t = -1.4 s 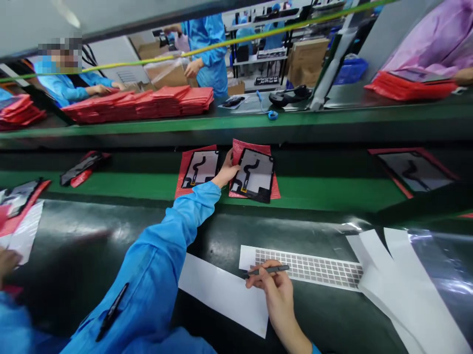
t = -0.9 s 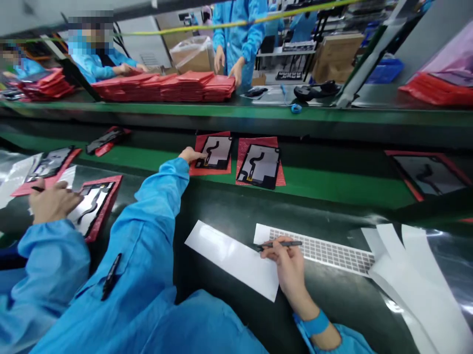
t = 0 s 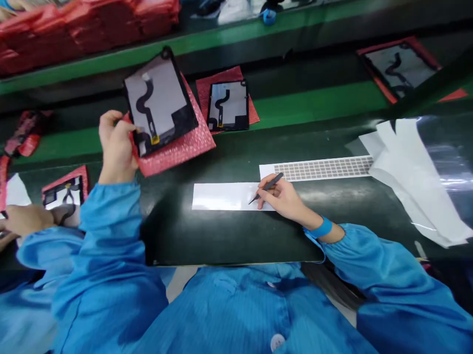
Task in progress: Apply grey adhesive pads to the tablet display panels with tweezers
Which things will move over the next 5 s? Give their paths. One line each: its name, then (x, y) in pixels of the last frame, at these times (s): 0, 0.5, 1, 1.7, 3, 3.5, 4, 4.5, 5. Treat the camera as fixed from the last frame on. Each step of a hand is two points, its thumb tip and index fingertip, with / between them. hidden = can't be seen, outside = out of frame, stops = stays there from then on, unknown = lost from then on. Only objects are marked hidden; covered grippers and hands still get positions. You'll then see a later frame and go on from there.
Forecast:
tablet display panel on red bubble wrap: (160, 103) (232, 195) (233, 185) stops
black tweezers: (267, 187) (306, 162) (300, 167) (298, 166) (281, 170) (280, 170) (280, 170) (290, 167) (318, 199)
left hand: (141, 116)/(126, 114) (212, 208)/(201, 200) (262, 212)/(268, 192) (271, 213)/(274, 189) (262, 213)/(257, 192) (262, 214)/(257, 191) (262, 213)/(259, 189) (263, 211)/(256, 186) (265, 211)/(259, 189)
right hand: (255, 191)/(262, 187) (292, 165)/(299, 163) (285, 171)/(291, 170) (284, 170)/(290, 169) (270, 174)/(275, 170) (269, 175)/(275, 171) (269, 176)/(274, 171) (280, 171)/(284, 166) (304, 207)/(310, 194)

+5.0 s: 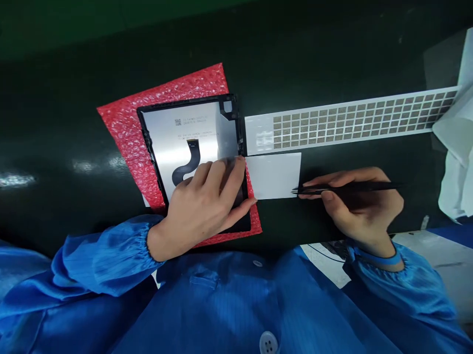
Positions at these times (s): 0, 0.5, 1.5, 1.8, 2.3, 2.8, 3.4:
black tweezers: (346, 188) (354, 190) (361, 166) (189, 139) (176, 123) (179, 123) (186, 115)
small grey adhesive pad: (295, 192) (292, 189) (283, 182) (153, 168) (149, 150) (152, 151) hidden
left hand: (254, 198)/(245, 162) (289, 240)/(294, 195) (262, 241)/(252, 207) (220, 220)/(209, 171) (208, 205)/(211, 175) (214, 225)/(210, 179) (207, 217)/(196, 178)
right hand: (315, 193)/(335, 180) (316, 195)/(334, 184) (321, 164)/(344, 162) (170, 149)/(186, 141) (163, 132)/(168, 125) (164, 133)/(173, 127) (174, 113)/(183, 119)

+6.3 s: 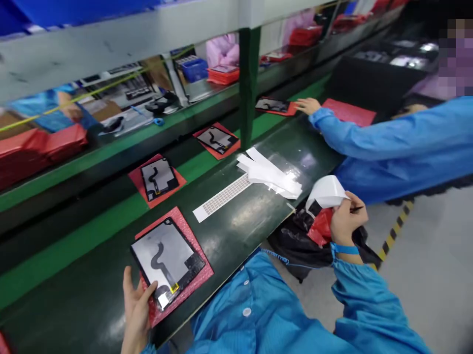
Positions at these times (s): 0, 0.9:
left hand: (157, 274)/(127, 264) (145, 268)/(137, 260)
right hand: (343, 185)/(343, 183) (255, 144)/(259, 148)

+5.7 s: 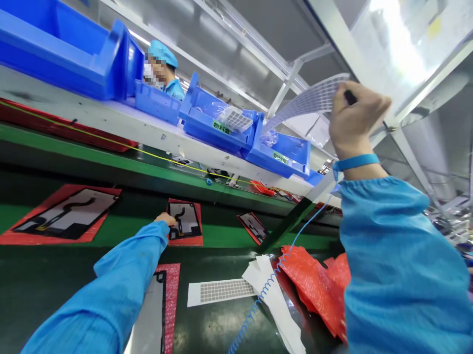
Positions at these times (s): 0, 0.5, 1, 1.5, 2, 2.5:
tablet display panel on red bubble wrap: (185, 219) (170, 214) (107, 279) (115, 330) (120, 323) (128, 323)
black tweezers: (350, 97) (309, 204) (282, 273) (265, 319) (255, 314) hidden
full sheet of light grey adhesive pads: (307, 101) (248, 227) (233, 282) (224, 318) (221, 312) (215, 309)
left hand: (187, 208)/(181, 204) (169, 206)/(166, 206) (80, 291)/(94, 261) (83, 352)/(89, 312) (88, 333)/(83, 305) (117, 334)/(111, 292)
right hand: (336, 90)/(328, 98) (252, 304)/(242, 293) unknown

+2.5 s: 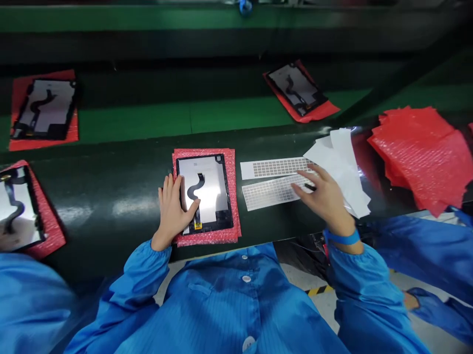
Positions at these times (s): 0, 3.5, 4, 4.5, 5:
black tweezers: hidden (243, 177) (294, 153) (278, 155) (272, 158)
left hand: (199, 199)/(181, 176) (198, 195)/(185, 172) (200, 204)/(184, 175) (243, 207)/(248, 179) (262, 211)/(254, 180)
right hand: (292, 184)/(295, 172) (232, 183)/(234, 179) (295, 135)/(277, 154) (260, 154)/(265, 157) (258, 161)/(260, 161)

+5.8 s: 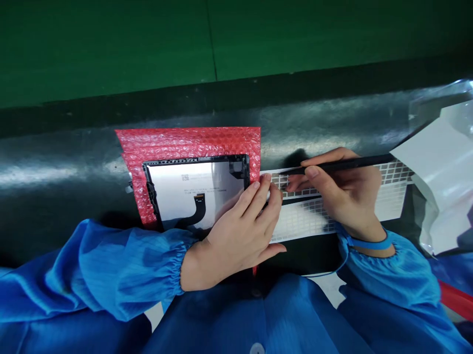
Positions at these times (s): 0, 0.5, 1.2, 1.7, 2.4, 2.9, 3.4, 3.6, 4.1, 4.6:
black tweezers: (334, 165) (302, 192) (294, 205) (295, 203) (294, 203) (294, 204) (295, 203) (309, 202) (334, 216) (303, 216)
small grey adhesive pad: hidden (251, 200) (244, 211) (244, 210) (244, 210) (244, 211) hidden hidden hidden (246, 202)
left hand: (284, 244)/(280, 192) (259, 256)/(252, 216) (248, 240)/(245, 212) (249, 239)/(246, 211) (250, 239)/(243, 211) (250, 239)/(243, 212) (251, 239)/(246, 205) (251, 240)/(243, 206) (250, 238)/(245, 204) (264, 267)/(266, 233)
right hand: (303, 166)/(304, 163) (286, 193)/(282, 184) (275, 206)/(269, 199) (272, 205)/(268, 199) (273, 205)/(270, 198) (272, 205)/(268, 199) (273, 203)/(270, 197) (286, 199)/(281, 194) (298, 213)/(297, 204) (274, 216)/(275, 207)

